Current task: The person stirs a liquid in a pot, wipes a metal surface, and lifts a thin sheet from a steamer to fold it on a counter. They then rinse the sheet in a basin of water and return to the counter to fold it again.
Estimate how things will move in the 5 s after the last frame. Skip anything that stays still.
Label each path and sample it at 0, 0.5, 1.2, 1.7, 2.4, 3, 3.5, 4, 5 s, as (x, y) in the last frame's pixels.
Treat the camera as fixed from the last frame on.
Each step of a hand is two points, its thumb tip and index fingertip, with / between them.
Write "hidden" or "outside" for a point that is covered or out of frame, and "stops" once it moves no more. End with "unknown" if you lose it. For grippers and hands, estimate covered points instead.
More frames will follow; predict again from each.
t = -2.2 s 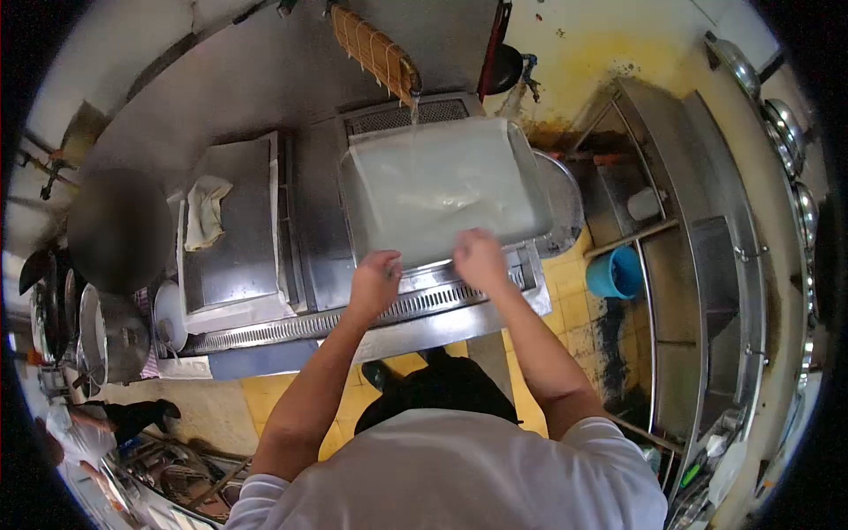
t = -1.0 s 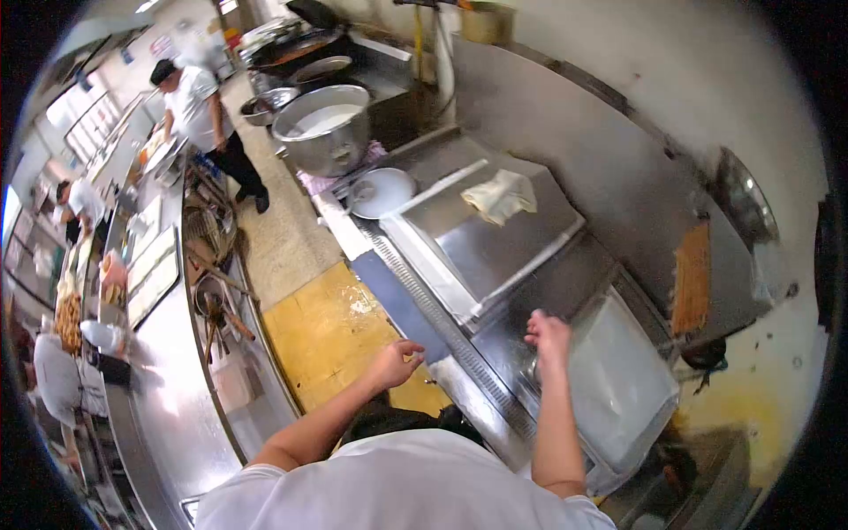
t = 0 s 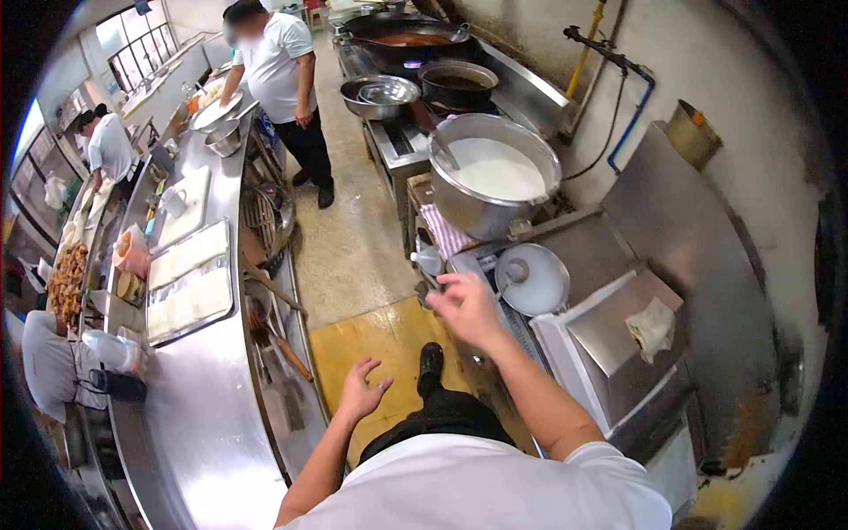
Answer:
long-handled metal ladle: (441, 146) (441, 146) (518, 179) (507, 193) (527, 194) (503, 190) (517, 200) (526, 196) (515, 202)
left hand: (390, 380)/(378, 362) (367, 291)/(359, 283) (442, 170)/(444, 156) (454, 180)/(458, 169) stops
right hand: (436, 299)/(441, 293) (408, 105)/(423, 79) (531, 162)/(534, 166) (512, 165)/(515, 168) (537, 195)/(538, 197) (510, 201)/(511, 207) (526, 184)/(539, 188) (531, 202)/(534, 201) (520, 181)/(533, 184)

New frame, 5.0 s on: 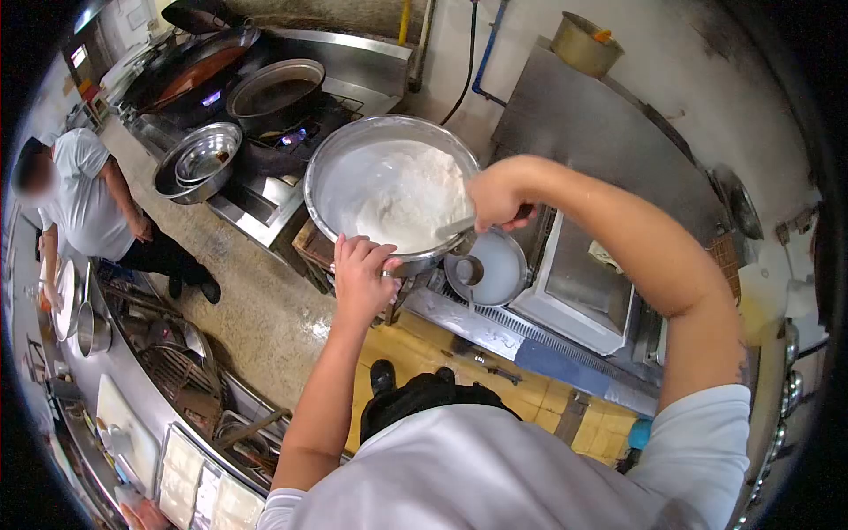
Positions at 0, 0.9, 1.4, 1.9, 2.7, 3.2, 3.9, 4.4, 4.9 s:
long-handled metal ladle: (457, 228) (424, 229) (460, 225) (445, 231) (447, 192) (438, 209) (513, 247) (426, 244) (465, 211)
right hand: (485, 231)/(506, 230) (461, 254)/(466, 254) (485, 232)/(499, 232) (472, 248)/(489, 262) (504, 266)/(504, 258) (491, 255)/(494, 244) (595, 261)/(593, 257) (460, 261)/(460, 258) (508, 223)/(512, 226)

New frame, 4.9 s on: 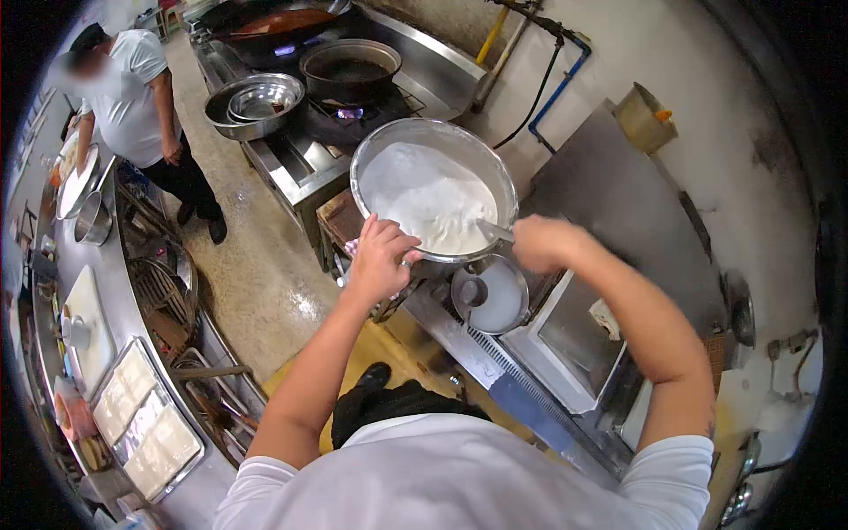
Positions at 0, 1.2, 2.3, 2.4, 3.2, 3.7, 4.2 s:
long-handled metal ladle: (496, 231) (479, 226) (471, 261) stops
left hand: (418, 255)/(417, 243) (420, 256)/(422, 244) (457, 308)/(458, 294) (484, 339)/(484, 330) (601, 412)/(604, 407) (607, 396)/(611, 390) (568, 391)/(572, 381)
right hand: (531, 253)/(534, 258) (505, 313)/(500, 314) (534, 325)/(544, 308) (548, 349)/(555, 334) (630, 412)/(641, 411) (636, 397)/(634, 401) (623, 305)/(623, 309)

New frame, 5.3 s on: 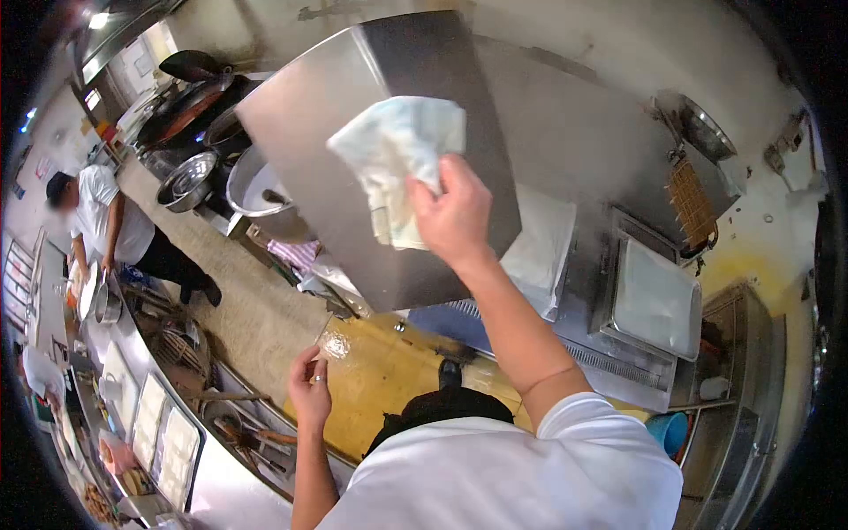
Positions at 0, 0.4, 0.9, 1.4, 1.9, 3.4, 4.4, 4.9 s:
peaked steel steamer lid: (384, 159) (174, 335) (169, 490) (222, 512) (217, 523) outside hidden hidden
off-white rag: (398, 166) (161, 364) (160, 505) (209, 529) outside outside hidden hidden
left hand: (320, 366)/(316, 353) (265, 481)/(259, 474) outside outside outside (439, 446)/(436, 436) (486, 279)/(480, 277) (462, 163)/(456, 165)
right hand: (415, 183)/(437, 179) (210, 344)/(213, 337) (175, 472)/(169, 466) (216, 512)/(213, 508) (212, 522)/(207, 517) (482, 419)/(482, 410) (628, 274)/(630, 274) (575, 200)/(580, 199)

